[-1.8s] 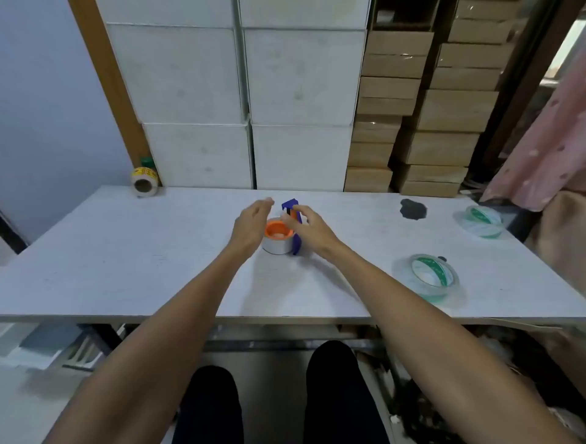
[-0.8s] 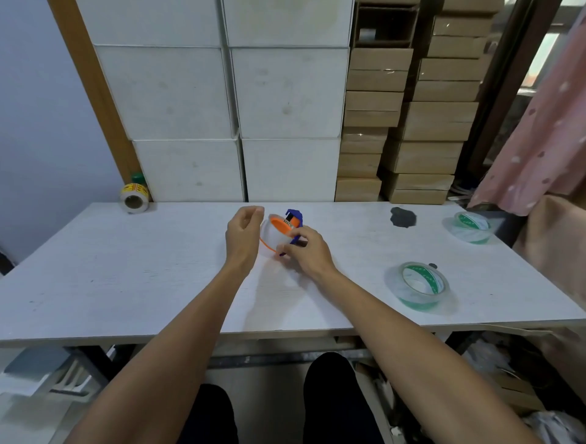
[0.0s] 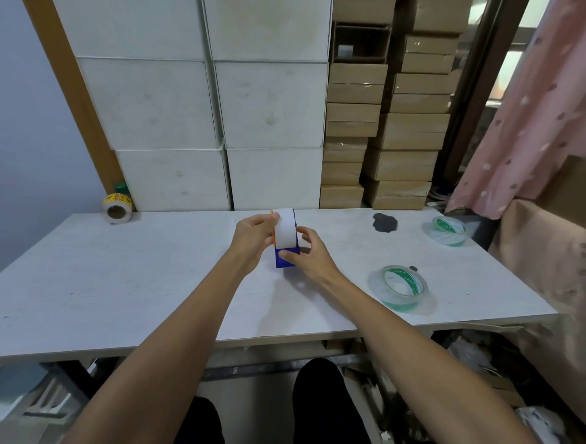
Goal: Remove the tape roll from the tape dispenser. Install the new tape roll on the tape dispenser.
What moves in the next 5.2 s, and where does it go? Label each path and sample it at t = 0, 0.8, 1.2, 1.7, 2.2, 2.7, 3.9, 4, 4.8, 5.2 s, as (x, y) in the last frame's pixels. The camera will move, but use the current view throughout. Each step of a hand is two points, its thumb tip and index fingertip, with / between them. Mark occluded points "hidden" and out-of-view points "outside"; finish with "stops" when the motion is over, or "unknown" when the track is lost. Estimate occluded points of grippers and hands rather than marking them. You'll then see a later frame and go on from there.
blue and orange tape dispenser: (286, 241) (281, 230) (282, 230) (284, 229) (290, 231) (289, 231) (291, 238) (292, 237) (299, 231) (296, 231)
nearly empty white tape roll: (286, 228) (331, 228) (318, 260) (327, 261) stops
clear tape roll with green print: (402, 287) (402, 287) (402, 287) (402, 287) (396, 272) (310, 222) (296, 226) (297, 226) (302, 223) (295, 221)
left hand: (277, 216)/(281, 223) (274, 206)/(276, 210) (279, 203)/(276, 209) (281, 202)/(278, 207) (286, 204)/(284, 210) (286, 208)/(288, 213) (299, 226)/(296, 214) (299, 225)/(296, 215) (306, 220)/(303, 212) (292, 202)/(306, 209)
right hand: (281, 250)/(295, 228) (320, 221)/(334, 221) (305, 263)/(322, 248) (346, 272)/(366, 240) (368, 274)/(381, 238) (303, 213)/(309, 199) (308, 201)/(299, 200) (321, 203)/(313, 202) (326, 204)/(300, 218) (303, 209)/(288, 214)

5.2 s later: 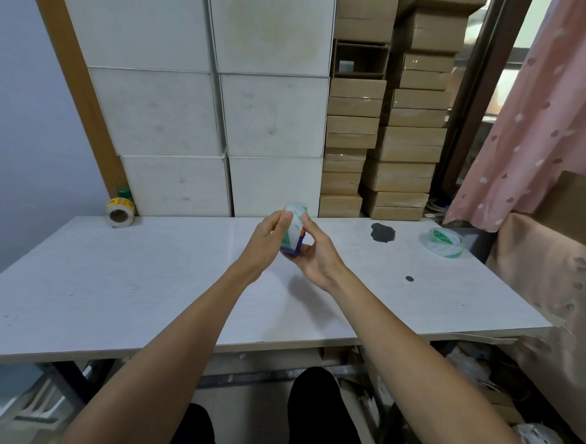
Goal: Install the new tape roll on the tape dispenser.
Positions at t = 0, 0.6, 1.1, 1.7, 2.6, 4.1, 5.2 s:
clear tape roll with green print: (292, 228) (285, 223) (288, 229) (286, 235) (285, 234) (273, 240) (268, 239)
left hand: (290, 210)/(304, 217) (302, 241)/(300, 225) (298, 252)/(296, 234) (288, 258)/(290, 237) (294, 248)/(289, 231) (266, 223)/(280, 227) (264, 225)/(275, 230)
right hand: (300, 216)/(286, 221) (303, 210)/(287, 225) (300, 203)/(298, 208) (303, 211)/(301, 221) (314, 209)/(312, 210) (334, 209)/(325, 220) (339, 197)/(327, 206)

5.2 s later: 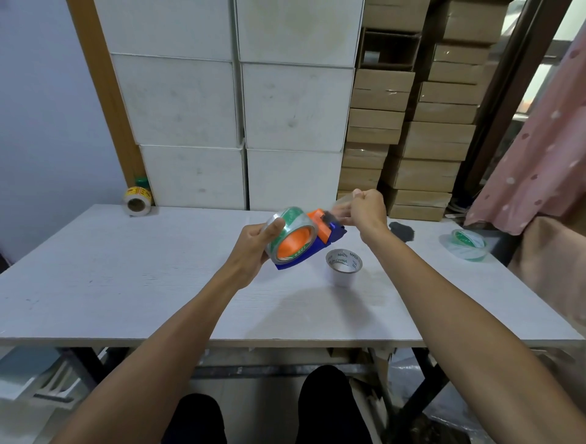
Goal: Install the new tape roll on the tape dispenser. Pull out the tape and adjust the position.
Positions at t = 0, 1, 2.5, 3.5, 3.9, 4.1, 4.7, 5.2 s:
blue and orange tape dispenser: (306, 238) (297, 228) (305, 209) (297, 206) (302, 200) (308, 202) stops
clear tape roll with green print: (291, 235) (282, 225) (292, 209) (284, 209) (290, 205) (297, 208) stops
left hand: (287, 220)/(295, 226) (275, 202)/(280, 209) (272, 186)/(286, 194) (260, 187)/(279, 196) (260, 188)/(280, 192) (268, 196)/(296, 199) (269, 194)/(293, 202) (285, 194)/(289, 204)
right hand: (362, 193)/(349, 203) (356, 196)/(350, 200) (312, 200)/(309, 200) (314, 206)/(305, 200) (283, 225)/(310, 189) (279, 238)/(313, 193) (285, 221)/(303, 185) (283, 219)/(302, 188)

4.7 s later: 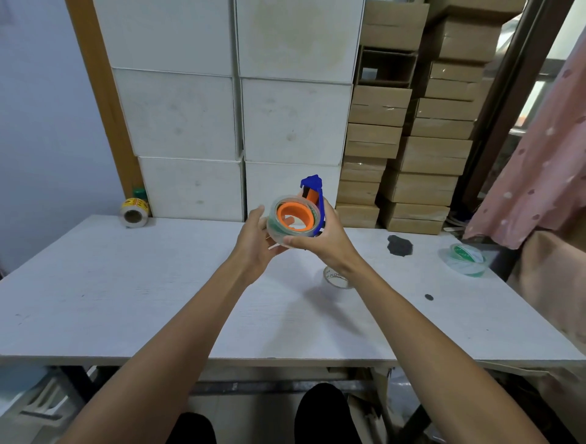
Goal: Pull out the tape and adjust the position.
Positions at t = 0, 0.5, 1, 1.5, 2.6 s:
blue and orange tape dispenser: (303, 211) (305, 213) (306, 215) (298, 218) (288, 254)
clear tape roll with green print: (293, 220) (293, 221) (295, 223) (288, 224) (282, 263)
left hand: (266, 209)/(291, 217) (283, 209)/(286, 218) (276, 214)/(278, 217) (262, 224)/(267, 225) (262, 279)/(264, 270)
right hand: (282, 236)/(301, 200) (280, 235)/(299, 203) (282, 237)/(304, 203) (276, 239)/(302, 206) (279, 275)/(288, 257)

